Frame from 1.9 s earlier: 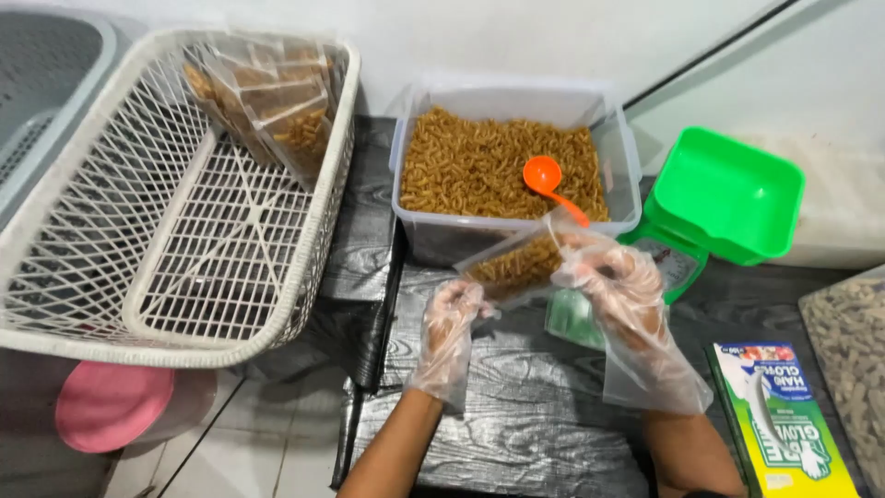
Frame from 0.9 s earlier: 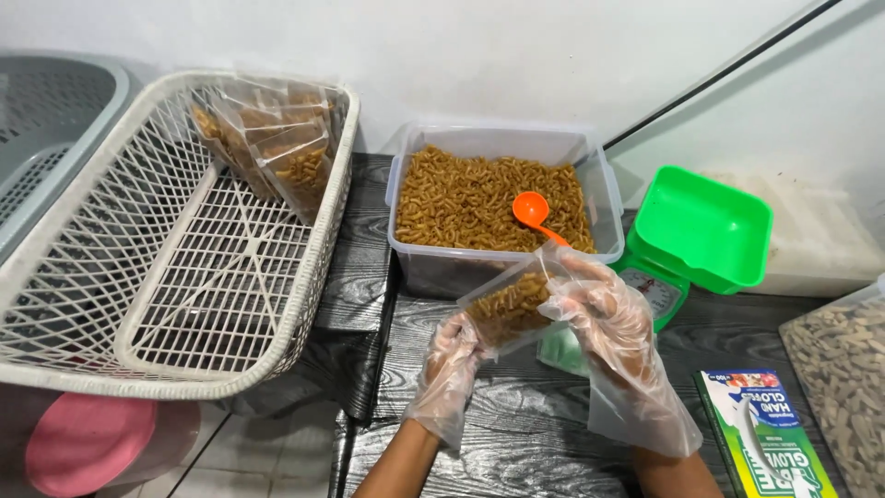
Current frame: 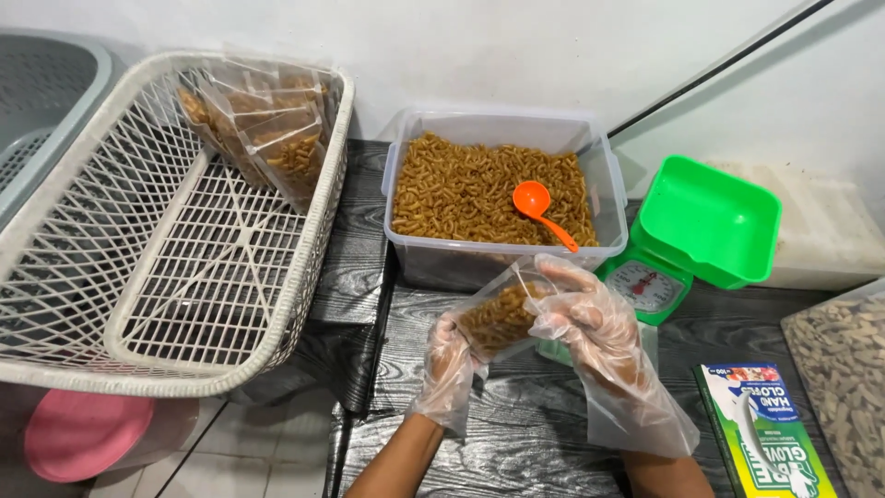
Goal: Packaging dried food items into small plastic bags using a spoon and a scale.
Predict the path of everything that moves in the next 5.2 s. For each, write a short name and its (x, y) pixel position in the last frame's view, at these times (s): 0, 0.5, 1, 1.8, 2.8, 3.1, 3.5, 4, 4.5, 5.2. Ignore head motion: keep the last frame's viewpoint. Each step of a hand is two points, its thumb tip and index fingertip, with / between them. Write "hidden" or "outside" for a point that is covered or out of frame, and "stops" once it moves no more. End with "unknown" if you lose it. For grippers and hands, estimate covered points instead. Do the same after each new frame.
small clear plastic bag filled with dried snacks: (499, 315) (506, 300) (510, 305) (487, 301) (482, 306) (482, 305) (477, 305) (470, 300) stops
orange plastic spoon: (538, 208) (538, 208) (538, 208) (538, 208) (538, 208) (537, 203) (511, 183) (464, 190) (492, 197) (489, 234)
left hand: (468, 332)/(466, 314) (476, 323)/(472, 310) (477, 335)/(477, 302) (504, 343)/(467, 294) (509, 336)/(486, 288) (503, 338)/(484, 293) (498, 339)/(480, 296) (490, 336)/(471, 293) (492, 334)/(473, 291) (504, 333)/(481, 292)
right hand: (561, 314)/(558, 320) (553, 304)/(548, 300) (562, 301)/(555, 296) (500, 299)/(501, 310) (541, 233)/(538, 215) (542, 237)/(553, 232) (509, 188)/(528, 182) (469, 200)/(477, 191) (542, 171)/(540, 165) (550, 263)/(552, 245)

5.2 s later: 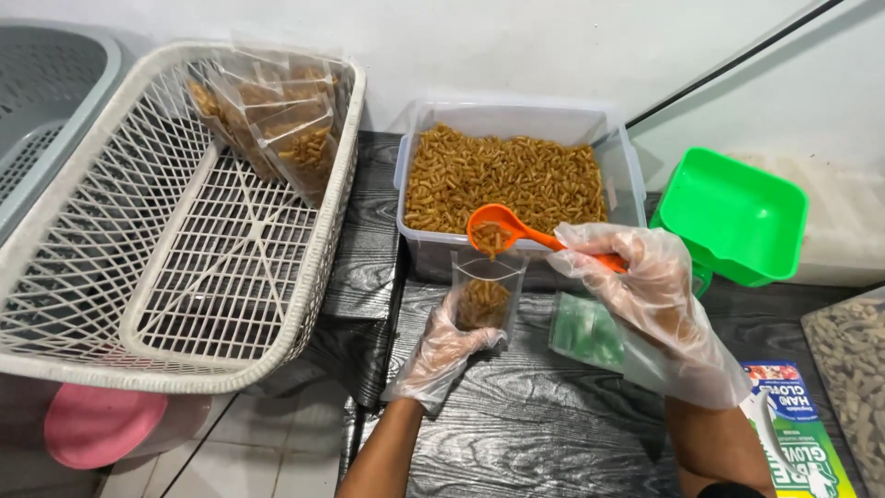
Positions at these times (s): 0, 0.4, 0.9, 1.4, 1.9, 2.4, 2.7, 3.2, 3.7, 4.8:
small clear plastic bag filled with dried snacks: (484, 297) (484, 293) (482, 294) (571, 272) (809, 164) (773, 179) (767, 186) (767, 194) (770, 196) (534, 328)
orange plastic spoon: (505, 230) (496, 243) (538, 186) (544, 198) stops
left hand: (518, 331)/(495, 288) (515, 328)/(492, 285) (515, 326)/(486, 282) (620, 325)/(597, 249) (818, 198)/(807, 140) (777, 203)/(769, 143) (765, 202)/(757, 128) (760, 199)/(750, 126) (770, 198)/(768, 133) (541, 320)/(534, 293)
right hand: (569, 261)/(572, 242) (560, 307)/(550, 282) (571, 207)/(569, 205) (605, 262)/(605, 253) (883, 154)/(860, 165) (825, 184)/(807, 190) (829, 183)/(803, 188) outside/(857, 171) (838, 189)/(844, 171) (539, 317)/(540, 298)

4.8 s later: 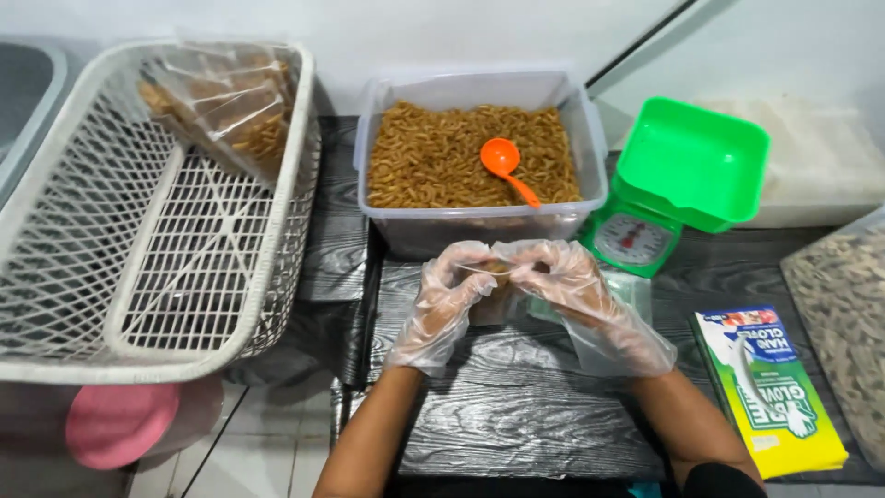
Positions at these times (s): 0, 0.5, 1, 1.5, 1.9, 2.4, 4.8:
small clear plastic bag filled with dried snacks: (494, 286) (483, 280) (485, 280) (483, 280) (480, 280) (470, 288) (159, 105)
left hand: (496, 277)/(489, 252) (476, 274)/(476, 263) (467, 269)/(477, 265) (478, 273)/(477, 273) (460, 269)/(466, 270) (495, 300)/(477, 271) (184, 149)/(187, 152)
right hand: (500, 276)/(501, 258) (501, 265)/(499, 261) (510, 265)/(512, 268) (502, 267)/(502, 270) (507, 269)/(504, 269) (494, 283)/(486, 281) (318, 75)/(301, 74)

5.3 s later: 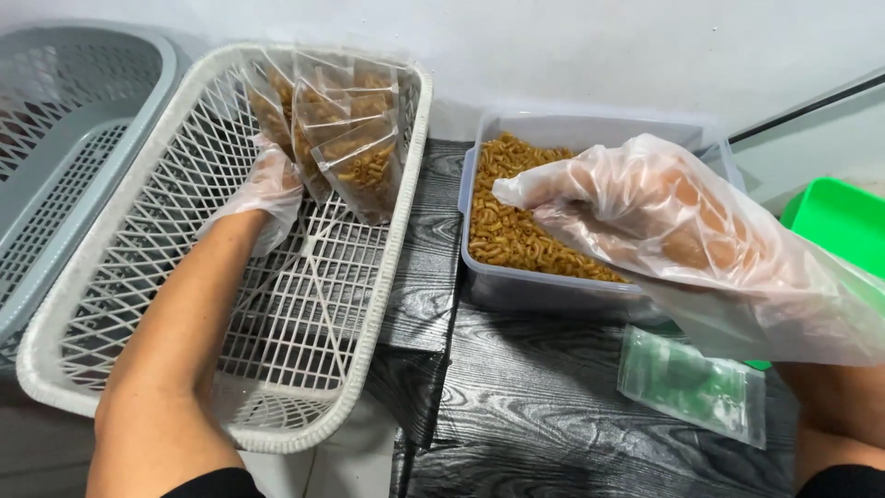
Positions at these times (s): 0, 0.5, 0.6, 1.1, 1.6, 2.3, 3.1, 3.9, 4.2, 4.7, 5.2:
small clear plastic zip bag: hidden hidden hidden (701, 393) (685, 379) (695, 382) (696, 410) (671, 405) (663, 400) (668, 406) (632, 374)
left hand: (301, 194)/(287, 178) (266, 148)/(284, 148) (312, 170)/(292, 134) unknown
right hand: (552, 202)/(512, 200) (641, 248)/(586, 235) (658, 266)/(614, 249) (713, 406)/(693, 371) (715, 421)/(736, 372) (731, 415)/(752, 376) (714, 391)/(707, 358) (679, 423)/(679, 384) (674, 413)/(671, 385) (652, 416)/(655, 392) (685, 373)/(682, 363)

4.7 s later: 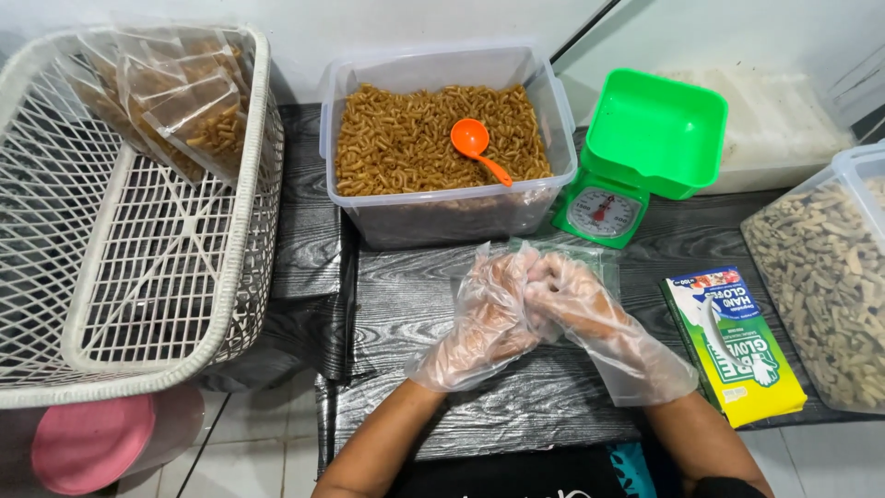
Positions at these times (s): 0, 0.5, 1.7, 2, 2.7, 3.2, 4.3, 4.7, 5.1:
orange plastic spoon: (476, 145) (476, 145) (476, 145) (476, 145) (469, 134) (455, 115) (448, 146) (461, 148) (462, 150)
small clear plastic zip bag: (528, 288) (507, 274) (464, 282) (450, 264) (359, 173) (357, 177) (391, 180) (409, 188) (412, 206)
left hand: (488, 247)/(524, 267) (521, 293)/(511, 260) (465, 408)/(437, 259) (490, 294)/(453, 227) (398, 171)/(342, 131) (393, 179)/(349, 145) (426, 181)/(364, 143) (446, 196)/(378, 147) (458, 203)/(381, 162)
right hand: (523, 302)/(526, 283) (546, 261)/(543, 253) (504, 279)/(480, 280) (469, 265)/(461, 274) (484, 160)/(498, 160) (444, 62)/(459, 74) (464, 129)/(465, 129) (484, 133)/(489, 131) (490, 139)/(491, 133)

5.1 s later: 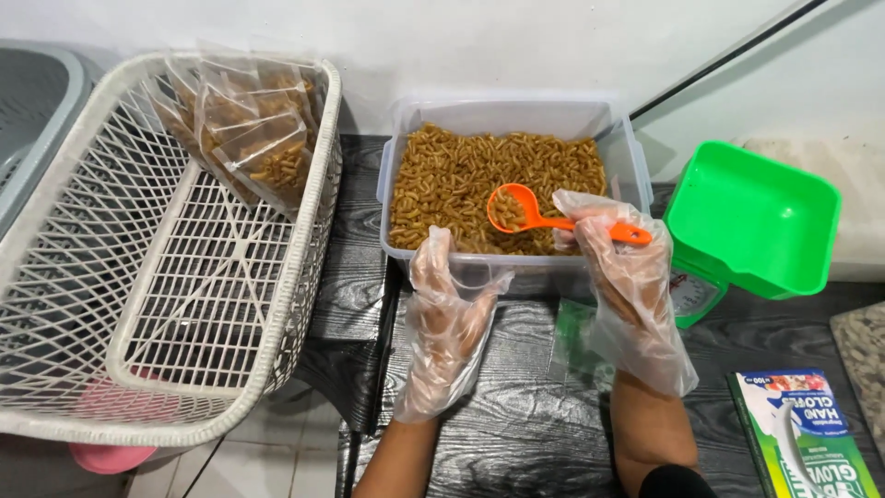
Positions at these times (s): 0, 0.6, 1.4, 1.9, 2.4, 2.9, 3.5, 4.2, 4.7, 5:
orange plastic spoon: (524, 212) (489, 230) (523, 204) (522, 225) (476, 225) (477, 228) (493, 216) (461, 231) (487, 213) (565, 217)
small clear plastic zip bag: (467, 277) (461, 275) (459, 271) (446, 271) (446, 267) stops
left hand: (516, 279)/(440, 227) (507, 278)/(435, 219) (496, 272)/(427, 215) (495, 271)/(414, 209) (486, 270)/(418, 210) (494, 273)/(415, 211) (500, 278)/(420, 215) (496, 277)/(416, 216) (495, 271)/(418, 212) (496, 273)/(419, 209)
right hand: (561, 217)/(564, 211) (532, 282)/(524, 245) (564, 255)/(541, 227) (539, 224)/(557, 201) (502, 229)/(514, 219) (494, 224)/(500, 221) (529, 226)/(530, 218) (509, 289)/(489, 253) (537, 280)/(516, 247) (573, 228)/(564, 212)

